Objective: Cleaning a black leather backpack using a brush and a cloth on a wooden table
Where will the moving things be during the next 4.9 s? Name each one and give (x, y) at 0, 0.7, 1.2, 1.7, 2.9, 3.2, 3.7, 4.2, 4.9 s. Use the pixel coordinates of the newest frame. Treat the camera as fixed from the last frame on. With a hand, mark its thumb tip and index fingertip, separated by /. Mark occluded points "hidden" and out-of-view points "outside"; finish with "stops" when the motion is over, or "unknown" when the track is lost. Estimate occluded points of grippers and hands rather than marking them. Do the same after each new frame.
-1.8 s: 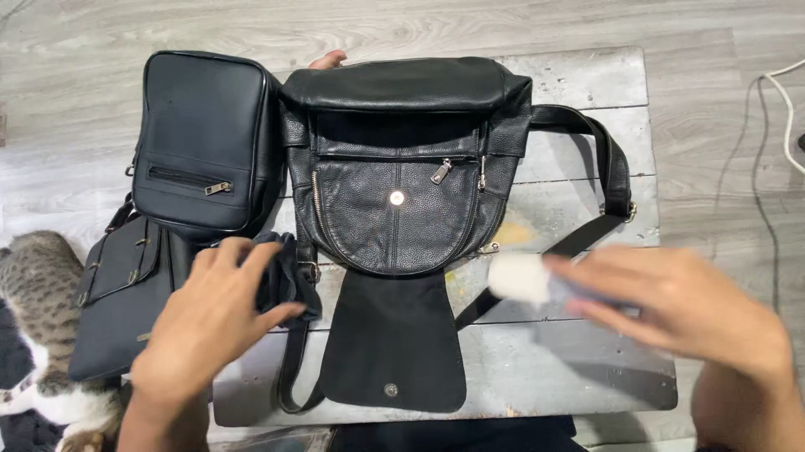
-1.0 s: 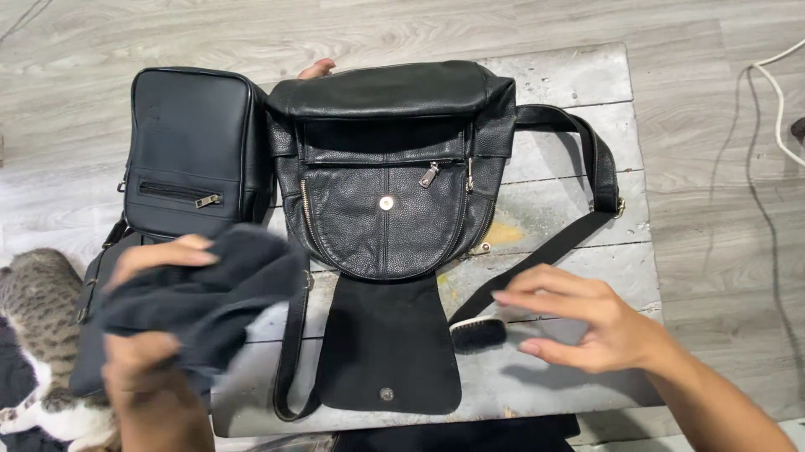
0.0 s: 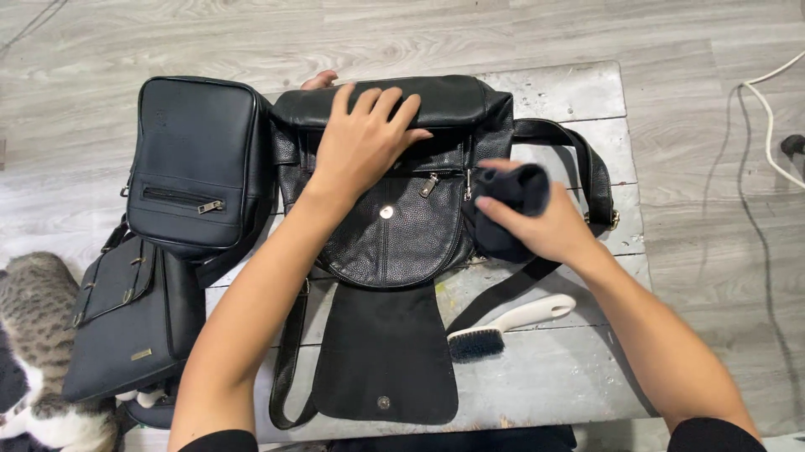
white-handled brush: (509, 325) (509, 325) (509, 325) (493, 336) (601, 82) (570, 101) (574, 108) (580, 116) (580, 116)
dark cloth: (507, 207) (509, 222) (372, 233) (334, 212) (334, 215) (334, 215) (334, 215) (334, 215) (483, 271)
left hand: (431, 131)/(412, 97) (478, 138)/(473, 99) (372, 244)/(382, 209) (349, 226)/(337, 191) (352, 227)/(338, 192) (345, 234)/(337, 192) (349, 229)/(337, 192) (351, 228)/(337, 193) (413, 263)/(404, 205)
right hand: (482, 204)/(481, 167) (507, 202)/(507, 178) (501, 329)/(496, 303) (510, 326)/(507, 317) (589, 113)/(604, 91) (566, 116)/(575, 104) (569, 126)/(580, 111) (556, 133)/(569, 109) (465, 287)/(451, 248)

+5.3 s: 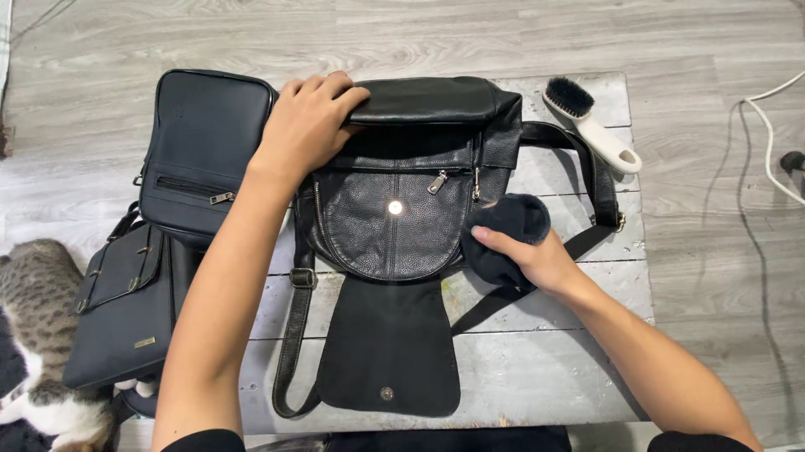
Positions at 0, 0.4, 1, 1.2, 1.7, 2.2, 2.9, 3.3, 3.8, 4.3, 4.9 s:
black leather backpack: (398, 201) (398, 197) (363, 244) (362, 261) (431, 318) (429, 309) stops
dark cloth: (506, 239) (509, 231) (494, 233) (487, 232) (490, 228) (494, 225) (498, 227) (499, 217) (383, 173) (442, 207) (448, 212)
left hand: (348, 131)/(362, 93) (336, 83)/(344, 80) (279, 162)/(256, 142) (266, 200)/(253, 190) (323, 345)/(290, 330) (414, 278)/(356, 246) (346, 224)/(347, 232) (347, 219)/(330, 236) (347, 219)/(366, 205) (344, 226)/(378, 206) (346, 230)/(378, 212)
right hand: (479, 233)/(478, 214) (485, 224)/(493, 226) (464, 235)/(485, 238) (456, 237)/(466, 230) (468, 252)/(515, 237) (480, 251)/(519, 234) (495, 252)/(513, 229) (505, 239)/(501, 213) (396, 200)/(362, 132) (469, 213)/(423, 192) (476, 224)/(428, 210)

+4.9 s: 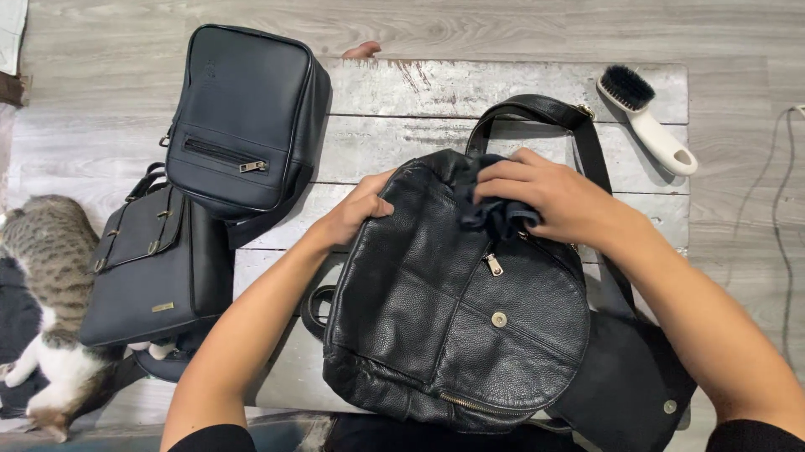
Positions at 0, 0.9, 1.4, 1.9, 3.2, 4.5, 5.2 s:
dark cloth: (498, 201) (429, 173) (470, 209) (480, 217) (454, 181) (501, 210) (576, 255)
right hand: (526, 215)/(478, 197) (428, 173)/(417, 146) (463, 211)/(446, 194) (472, 224)/(463, 204) (443, 185)/(430, 169) (514, 213)/(480, 192) (597, 257)/(554, 243)

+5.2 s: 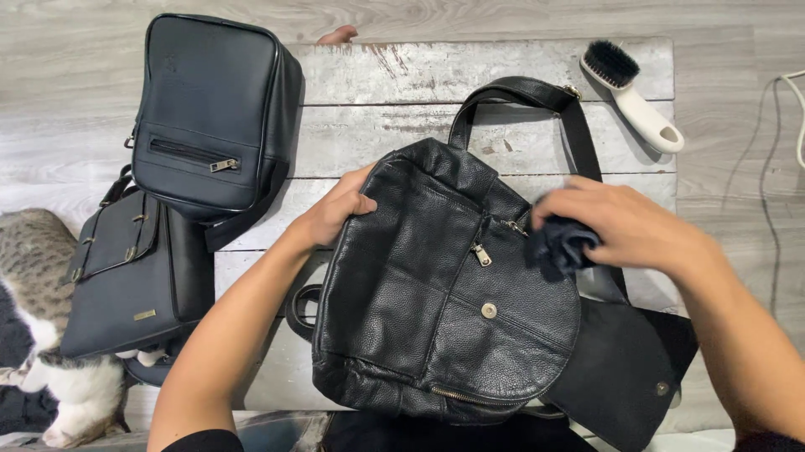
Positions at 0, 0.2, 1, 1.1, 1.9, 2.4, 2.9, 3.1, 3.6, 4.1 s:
dark cloth: (562, 241) (491, 198) (561, 250) (543, 238) (526, 227) (435, 185) (527, 225) (566, 240) (468, 74) (369, 100)
right hand: (584, 243)/(539, 231) (506, 200)/(471, 178) (588, 254)/(543, 230) (559, 233)/(516, 211) (540, 226)/(498, 206) (413, 189)/(405, 162) (525, 231)/(507, 207) (572, 244)/(536, 227) (449, 55)/(451, 18) (382, 135)/(359, 57)

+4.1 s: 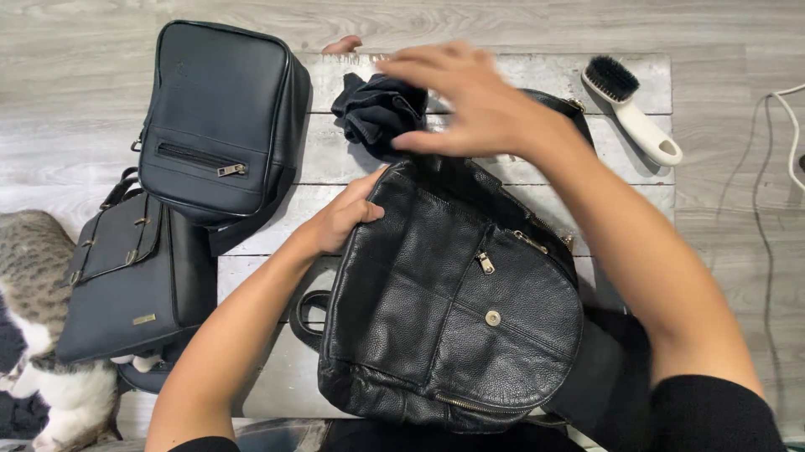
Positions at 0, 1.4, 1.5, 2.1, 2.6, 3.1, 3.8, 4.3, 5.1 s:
white-handled brush: (630, 110) (466, 158) (445, 181) (449, 183) (470, 166) (475, 174) (499, 206) (532, 224) (615, 133)
left hand: (381, 209)/(414, 177) (377, 211)/(413, 179) (376, 211)/(414, 183) (375, 210)/(412, 181) (377, 207)/(414, 181) (376, 208)/(411, 185) (376, 209)/(413, 183) (381, 212)/(415, 175) (488, 239)/(502, 192)
right hand: (396, 144)/(374, 68) (472, 178)/(459, 136) (448, 195)/(429, 163) (452, 194)/(433, 164) (474, 176)/(452, 141) (476, 181)/(456, 151) (503, 215)/(480, 197) (539, 238)/(512, 208) (609, 143)/(616, 119)

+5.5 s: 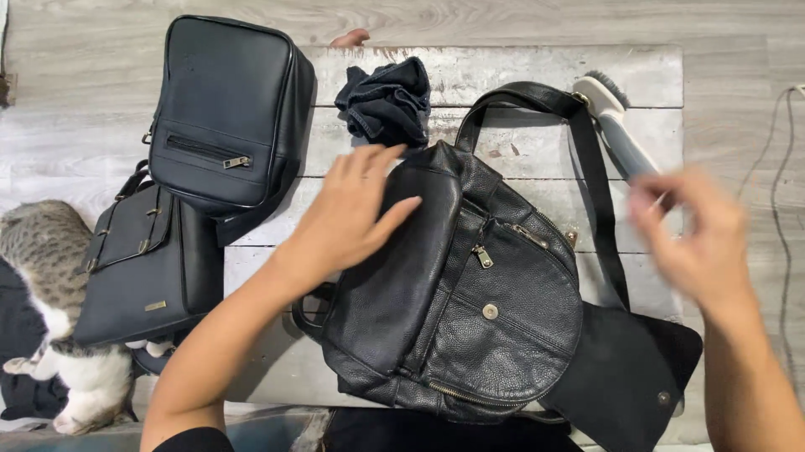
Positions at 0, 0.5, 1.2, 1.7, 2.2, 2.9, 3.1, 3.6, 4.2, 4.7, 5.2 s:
black leather backpack: (462, 289) (460, 289) (486, 250) (509, 247) (508, 234) (525, 236) (528, 233) (527, 250) (523, 250) (523, 251) (521, 205)
white-handled brush: (618, 128) (618, 128) (708, 89) (664, 94) (628, 78) (656, 69) (652, 74) (577, 118) (534, 198) (537, 200) (541, 151)
left hand: (415, 200)/(401, 148) (437, 250)/(385, 186) (482, 163)/(477, 107) (525, 174)/(548, 107) (526, 134)/(529, 87) (408, 270)/(384, 214) (407, 264)/(421, 257) (440, 293)/(420, 208) (430, 284)/(458, 255) (443, 311)/(459, 256) (438, 233)/(453, 194)
right hand: (637, 200)/(635, 193) (622, 173)/(660, 137) (682, 114)/(698, 125) (612, 114)/(607, 89) (578, 143)/(592, 100) (599, 119)/(612, 97) (599, 123)/(617, 107) (568, 143)/(605, 117) (516, 167)/(548, 172) (520, 157)/(546, 176) (547, 102)/(566, 117)

